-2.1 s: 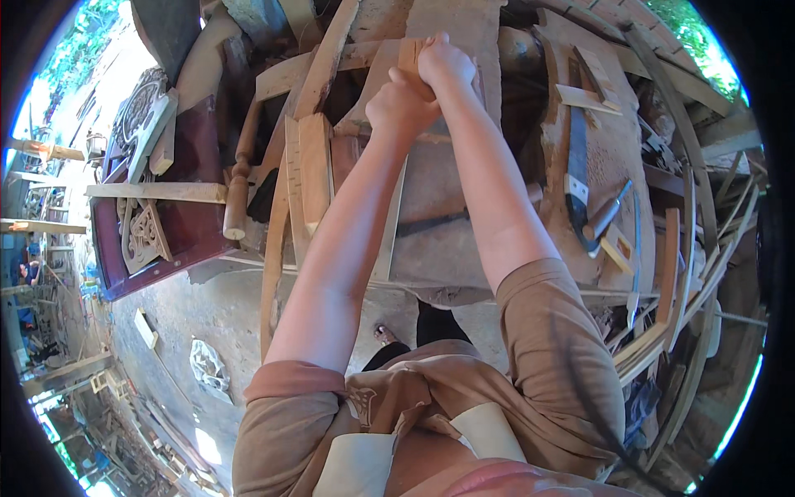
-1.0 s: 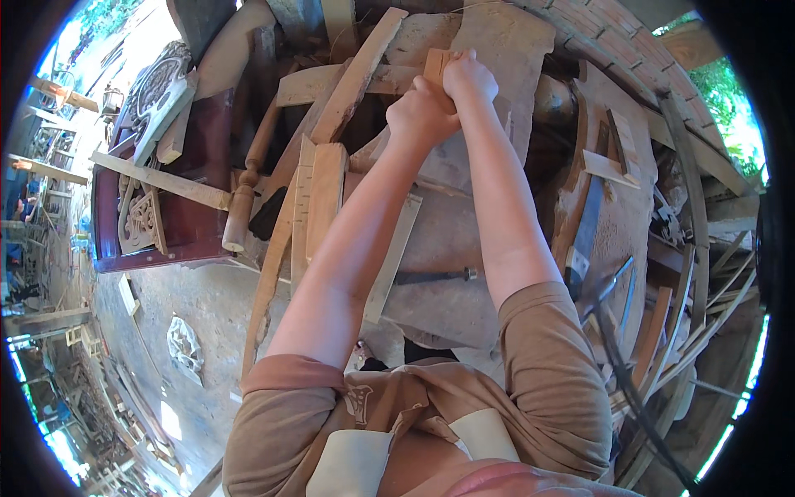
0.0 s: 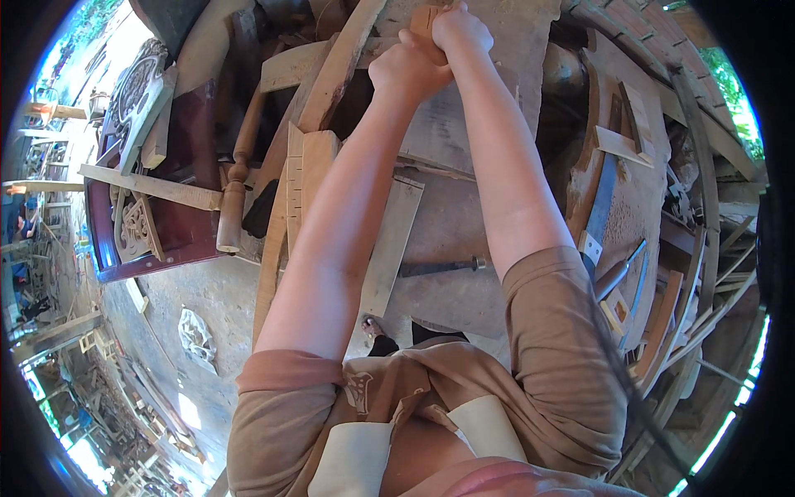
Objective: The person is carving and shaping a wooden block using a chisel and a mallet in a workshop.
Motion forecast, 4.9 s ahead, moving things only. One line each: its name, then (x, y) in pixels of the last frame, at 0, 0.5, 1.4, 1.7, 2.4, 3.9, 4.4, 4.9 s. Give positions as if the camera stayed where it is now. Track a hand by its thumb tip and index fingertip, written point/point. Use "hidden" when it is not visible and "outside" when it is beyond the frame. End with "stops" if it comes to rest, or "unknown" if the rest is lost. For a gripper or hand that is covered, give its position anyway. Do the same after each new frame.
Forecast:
small wooden block: (427, 31) (414, 90) (421, 34) (426, 74) (446, 50) (466, 47) (487, 115) (498, 75)
left hand: (465, 66)/(403, 49) (450, 139)/(388, 116) (458, 70)/(396, 54) (464, 120)/(401, 96) (481, 98)/(419, 65) (506, 87)/(445, 63) (519, 173)/(459, 133) (532, 124)/(471, 90)
right hand: (448, 10)/(460, 14) (439, 61)/(452, 65) (440, 12)/(454, 17) (451, 48)/(464, 53) (467, 33)/(480, 37) (485, 20)/(494, 28) (512, 87)/(519, 90) (518, 51)/(526, 59)

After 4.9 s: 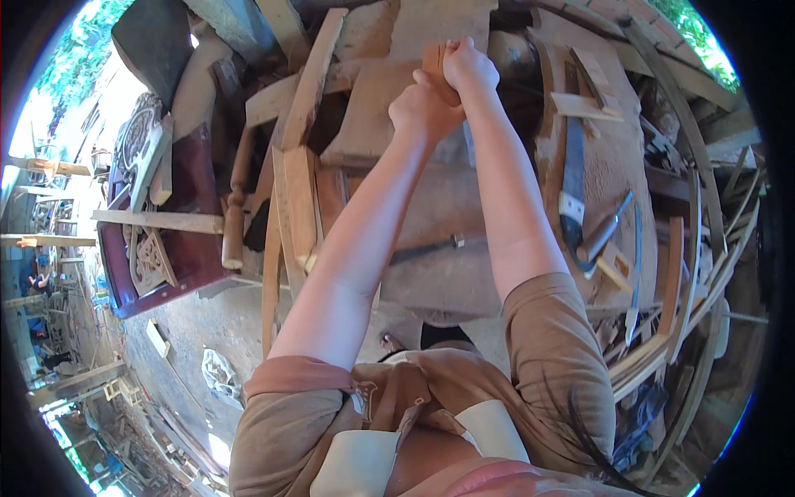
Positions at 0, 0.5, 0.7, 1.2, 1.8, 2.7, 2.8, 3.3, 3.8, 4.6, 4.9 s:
small wooden block: (439, 70) (441, 68) (457, 104) (442, 72) (438, 85) (411, 47) (410, 44) (413, 102) (393, 72) (386, 110) (387, 100)
left hand: (475, 103)/(417, 89) (480, 104)/(423, 90) (495, 149)/(437, 129) (479, 107)/(423, 93) (477, 122)/(419, 106) (452, 72)/(399, 68) (450, 70)/(397, 68) (447, 140)/(390, 126) (427, 100)/(376, 96) (422, 148)/(368, 138) (419, 135)/(366, 125)
right hand: (453, 43)/(465, 50) (450, 42)/(466, 49) (467, 73)/(483, 78) (458, 46)/(468, 52) (453, 57)/(464, 61) (427, 23)/(437, 28) (426, 24)/(435, 28) (427, 71)/(440, 72) (407, 43)/(420, 47) (404, 79)/(417, 80) (403, 71)/(415, 74)

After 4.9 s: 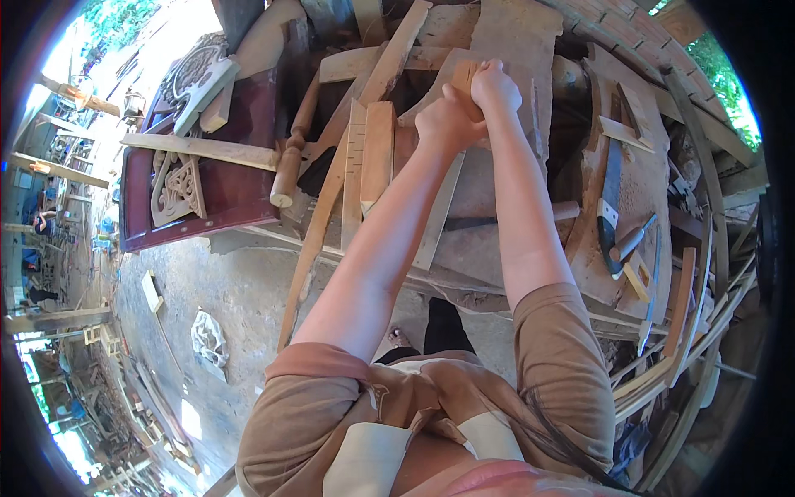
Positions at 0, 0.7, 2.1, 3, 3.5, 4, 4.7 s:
small wooden block: (467, 86) (454, 45) (451, 62) (475, 45) (487, 96) (494, 59) (507, 92)
left hand: (495, 119)/(445, 102) (484, 71)/(436, 60) (478, 94)/(429, 77) (508, 72)/(459, 57) (516, 136)/(467, 111) (525, 88)/(478, 72) (534, 131)/(486, 105)
right hand: (484, 65)/(491, 71) (470, 30)/(478, 36) (468, 46)/(478, 51) (493, 30)/(500, 37) (506, 76)/(511, 83) (512, 44)/(518, 50) (528, 76)/(532, 82)

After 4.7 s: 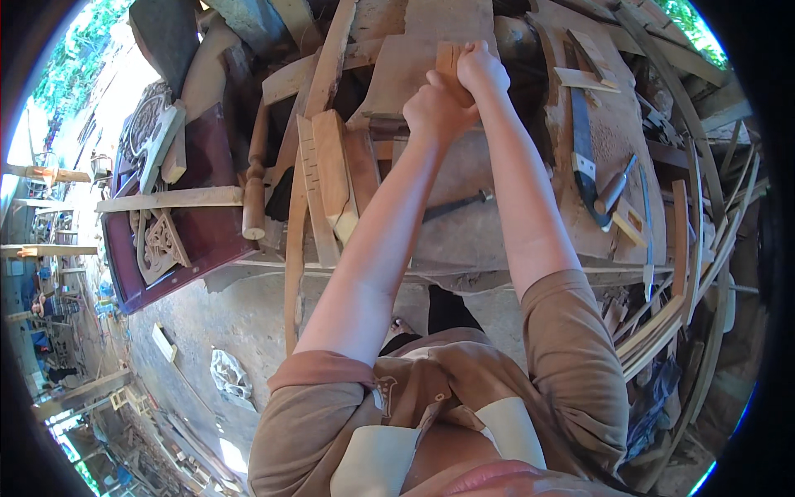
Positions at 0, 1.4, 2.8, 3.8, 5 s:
small wooden block: (452, 68) (472, 85) (451, 81) (426, 40) (404, 33)
left hand: (487, 103)/(433, 88) (507, 120)/(455, 104) (487, 118)/(434, 101) (461, 65)/(411, 57) (437, 53)/(387, 50)
right hand: (470, 46)/(478, 51) (486, 58)/(493, 64) (467, 55)/(476, 59) (442, 18)/(451, 23) (416, 14)/(424, 18)

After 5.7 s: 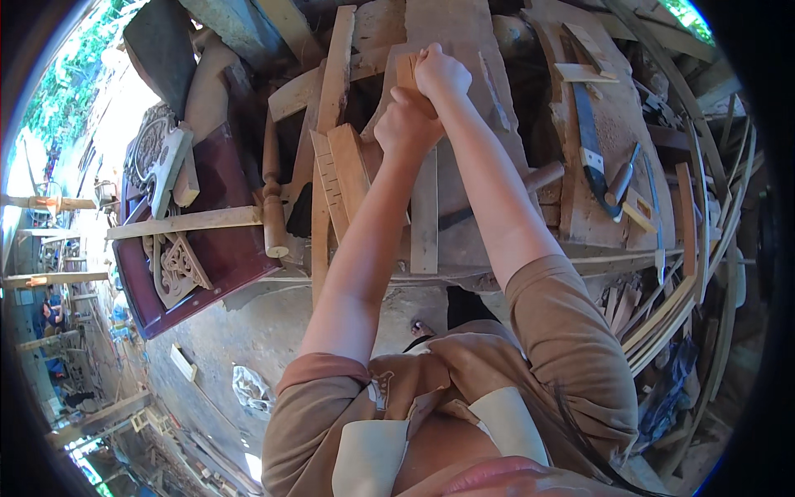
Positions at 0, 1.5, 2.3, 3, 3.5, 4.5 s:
small wooden block: (414, 81) (392, 44) (415, 89) (416, 36) (443, 83) (458, 76)
left hand: (451, 111)/(401, 104) (429, 65)/(380, 66) (454, 118)/(401, 112) (453, 56)/(405, 58) (483, 116)/(428, 106) (498, 107)/(445, 97)
right hand: (424, 53)/(432, 58) (403, 21)/(412, 25) (427, 60)/(436, 64) (427, 16)/(436, 20) (457, 56)/(465, 60) (469, 49)/(476, 52)

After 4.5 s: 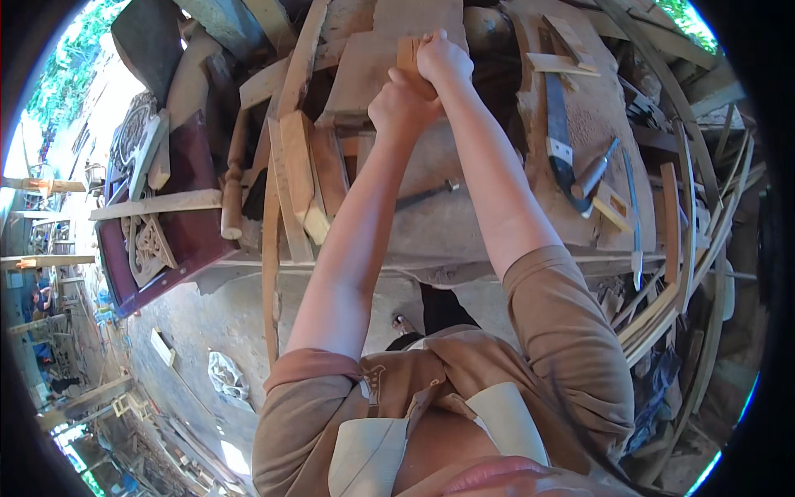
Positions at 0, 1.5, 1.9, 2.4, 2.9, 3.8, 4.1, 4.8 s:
small wooden block: (415, 63) (426, 82) (410, 39) (400, 44) (392, 75) (376, 51) (377, 78) (350, 34)
left hand: (452, 93)/(400, 84) (461, 117)/(407, 105) (443, 59)/(396, 57) (435, 64)/(385, 64) (430, 103)/(376, 96) (412, 71)/(360, 72) (414, 109)/(358, 101) (385, 49)/(335, 53)
right hand: (430, 37)/(440, 40) (441, 53)/(451, 57) (424, 14)/(436, 19) (412, 19)/(426, 23) (407, 45)/(420, 48) (389, 27)/(401, 30) (388, 48)/(403, 50) (362, 9)/(376, 11)

